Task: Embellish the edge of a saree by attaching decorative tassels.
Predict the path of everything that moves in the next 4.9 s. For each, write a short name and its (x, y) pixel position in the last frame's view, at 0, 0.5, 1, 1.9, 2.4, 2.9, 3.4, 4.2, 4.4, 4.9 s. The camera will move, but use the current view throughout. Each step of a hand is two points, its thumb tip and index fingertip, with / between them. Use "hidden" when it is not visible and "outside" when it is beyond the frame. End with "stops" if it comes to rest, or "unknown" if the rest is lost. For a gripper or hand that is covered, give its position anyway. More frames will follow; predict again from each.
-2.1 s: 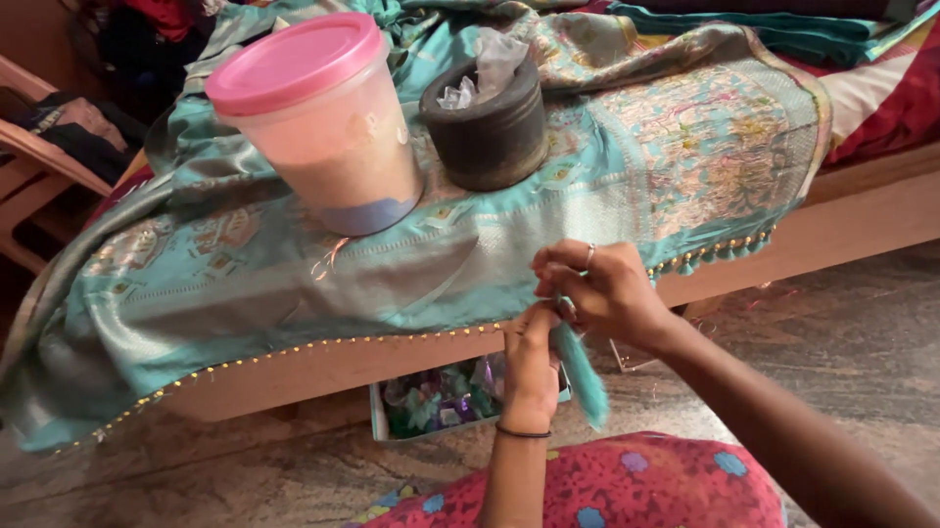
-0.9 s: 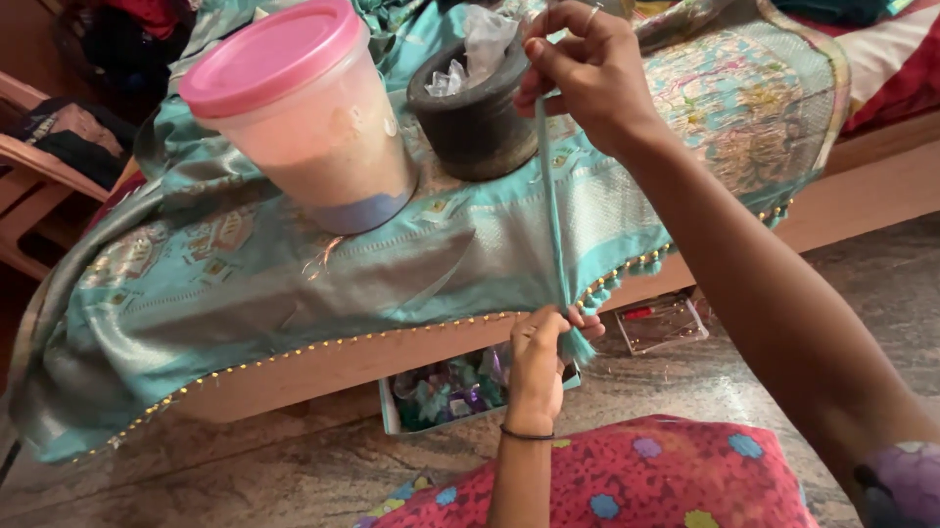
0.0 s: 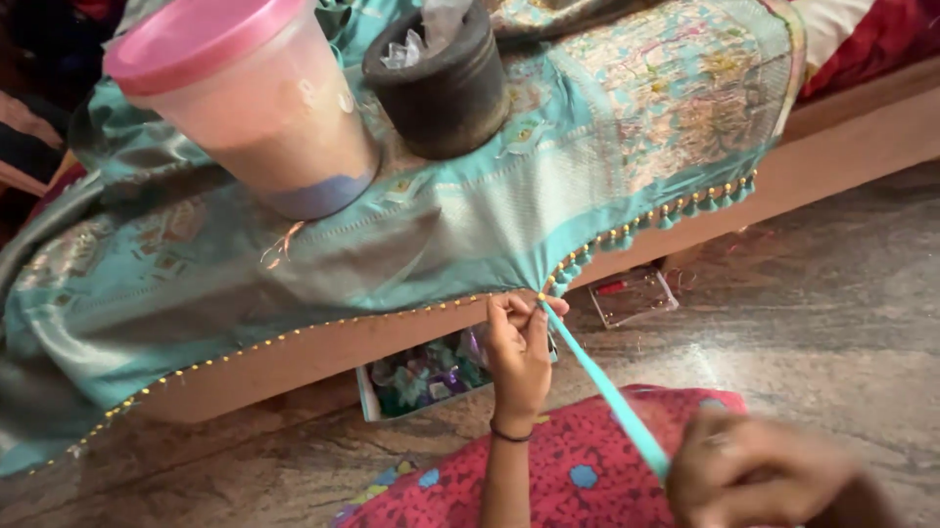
teal silk thread bundle: (605, 389) (563, 365) (547, 341) (554, 345) (551, 339) (549, 314) (585, 344) (548, 331) (553, 320) (572, 334)
left hand: (542, 308)/(530, 307) (536, 300)/(523, 308) (532, 320)/(520, 308) (525, 312)/(524, 313) (533, 301)/(533, 303) (529, 294)/(544, 293) (525, 292)/(544, 288) (540, 323)/(552, 320) (526, 314)/(534, 295) (552, 311)/(570, 306)
right hand: (712, 515)/(704, 510) (590, 344)/(580, 353) (554, 307)/(540, 313) (556, 318)/(542, 327) (551, 320)/(537, 323) (554, 315)/(539, 319) (599, 348)/(577, 361) (548, 308)/(535, 313) (553, 314)/(541, 318) (582, 343)/(574, 327)

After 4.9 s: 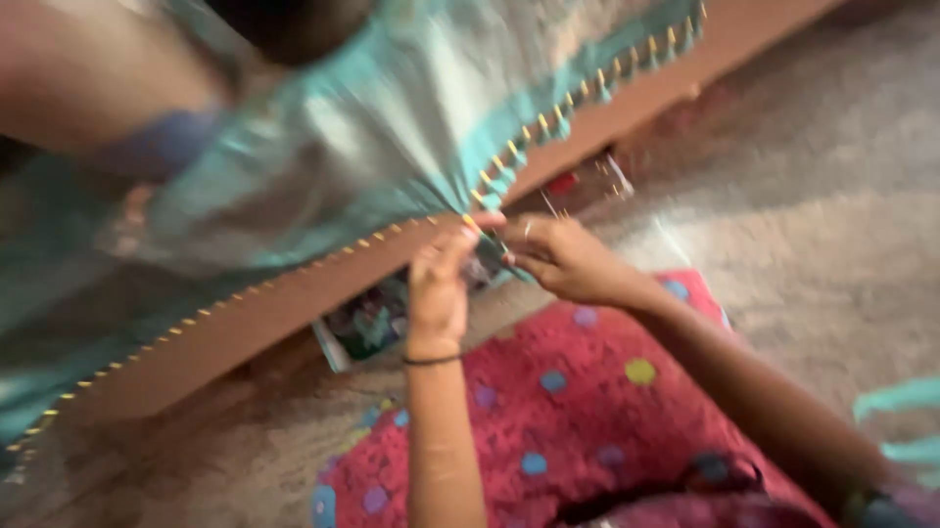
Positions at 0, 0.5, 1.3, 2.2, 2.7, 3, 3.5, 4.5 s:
teal silk thread bundle: (499, 254) (502, 247) (488, 236) (491, 250) (489, 250) (492, 257) (490, 241) (502, 263)
dark brown comb: hidden (624, 484) (624, 484) (560, 363) (483, 218) (505, 216) (543, 214) (513, 376)
left hand: (471, 234)/(491, 224) (464, 216)/(487, 211) (448, 194)/(467, 187) (457, 197)/(477, 187) (457, 213)/(479, 209) (458, 218)/(481, 215) (475, 223)/(487, 218) (489, 243)/(498, 243)
right hand: (512, 261)/(503, 246) (740, 367)/(733, 347) (762, 492)/(754, 465) (576, 240)/(534, 224) (539, 226)/(491, 211) (564, 242)/(535, 233) (536, 222)/(516, 224) (480, 219)/(471, 229)

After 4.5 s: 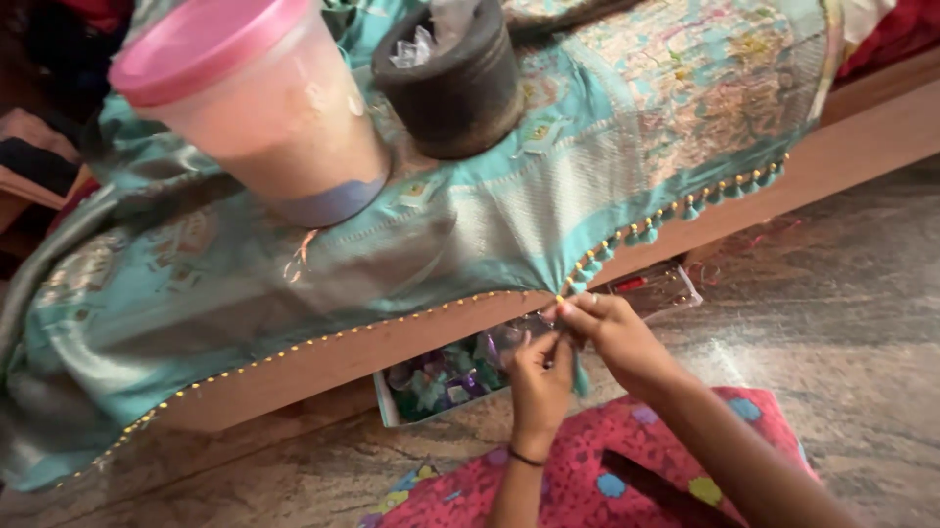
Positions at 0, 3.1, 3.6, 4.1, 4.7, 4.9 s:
teal silk thread bundle: (577, 359) (549, 327) (555, 345) stops
left hand: (569, 338)/(575, 340) (544, 313)/(548, 312) (548, 311)/(554, 313) (555, 321)/(561, 322) stops

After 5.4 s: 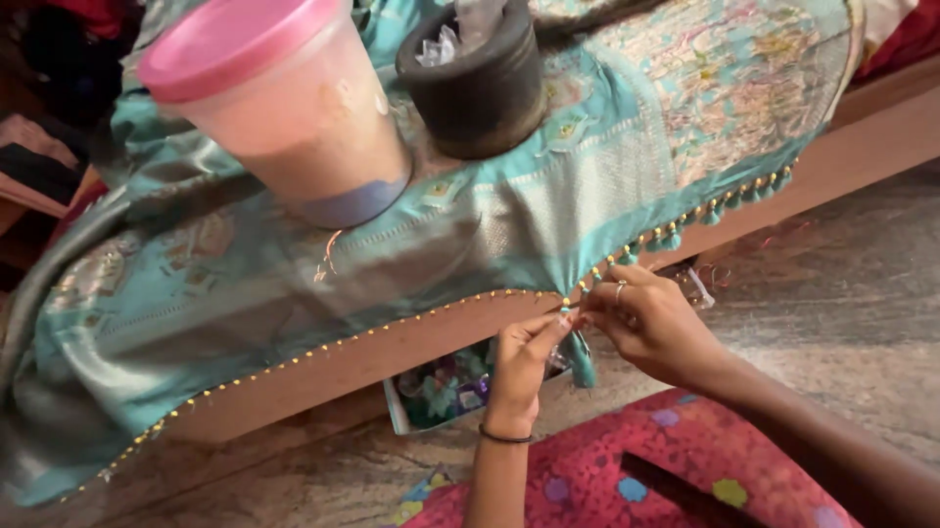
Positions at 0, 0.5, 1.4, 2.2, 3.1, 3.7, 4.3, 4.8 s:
teal silk thread bundle: (580, 353) (574, 349) (565, 329) (546, 339) (548, 341) (567, 351) (561, 347) (569, 344)
left hand: (565, 318)/(580, 315) (568, 321)/(583, 324) (562, 325)/(568, 322) (551, 326)/(547, 320) (543, 326)/(538, 322) (550, 329)/(561, 327) (554, 319)/(560, 324) (554, 316)/(550, 321)
right hand: (589, 318)/(592, 310) (579, 321)/(581, 313) (570, 323)/(558, 311) (527, 304)/(531, 290) (527, 312)/(530, 305) (562, 328)/(550, 315) (585, 328)/(574, 310) (568, 311)/(555, 307)

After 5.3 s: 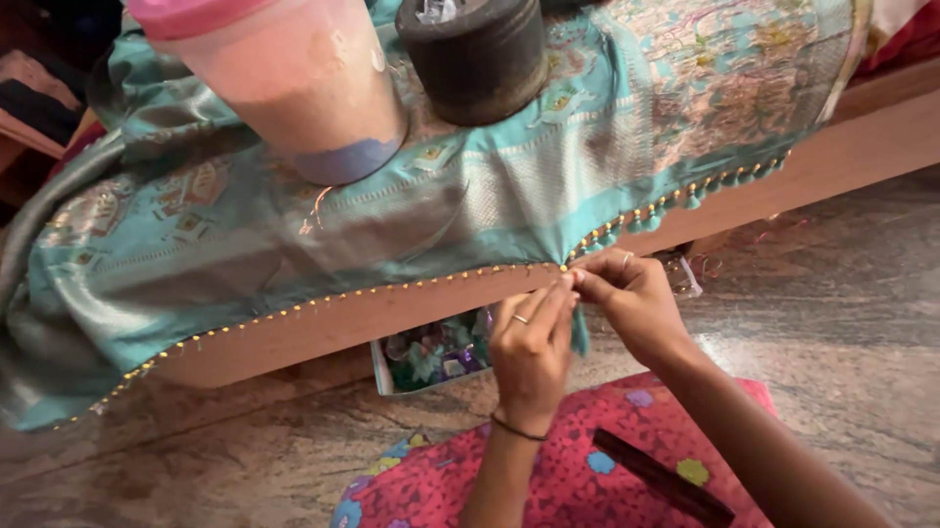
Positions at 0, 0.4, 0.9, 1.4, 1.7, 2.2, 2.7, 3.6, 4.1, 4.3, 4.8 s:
teal silk thread bundle: (579, 323) (576, 320) (577, 332) (561, 327) (570, 332) (567, 327) (578, 332) (582, 335) (566, 326) (565, 328) (556, 306)
left hand: (576, 301)/(568, 285) (550, 290)/(548, 289) (559, 303)/(552, 297) (545, 298)/(546, 302) (548, 298)/(547, 305) (564, 295)/(561, 290) (552, 292)/(544, 288) (530, 287)/(559, 292) (557, 259)/(551, 292) (529, 264)/(549, 293) (575, 295)/(553, 304)
right hand: (578, 275)/(571, 276) (577, 298)/(578, 302) (576, 301)/(569, 286) (587, 302)/(585, 306) (585, 302)/(585, 301) (581, 294)/(574, 275) (564, 288)/(559, 277) (595, 272)/(588, 269) (579, 274)/(577, 277) (579, 275)/(575, 276) unknown

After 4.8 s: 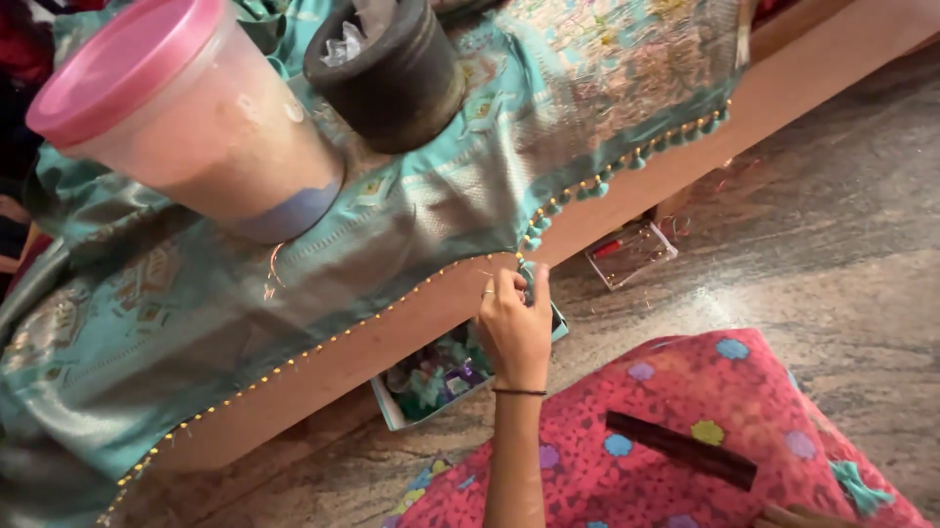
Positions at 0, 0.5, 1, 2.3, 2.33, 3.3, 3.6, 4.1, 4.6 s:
teal silk thread bundle: (530, 286) (543, 313) (519, 291) (533, 275) (533, 275) (523, 286) (528, 292) (529, 296) (524, 264)
large black-handled scissors: hidden outside (661, 372) (667, 352) (666, 352) (656, 346) (653, 339) (647, 335) (675, 347)
left hand: (540, 272)/(522, 287) (521, 275)/(510, 291) (494, 289)/(503, 291) (444, 316)/(446, 319) (445, 316)/(445, 319) (497, 280)/(504, 279) (500, 284)/(506, 285) (502, 286)/(505, 288) (485, 268)/(476, 266)

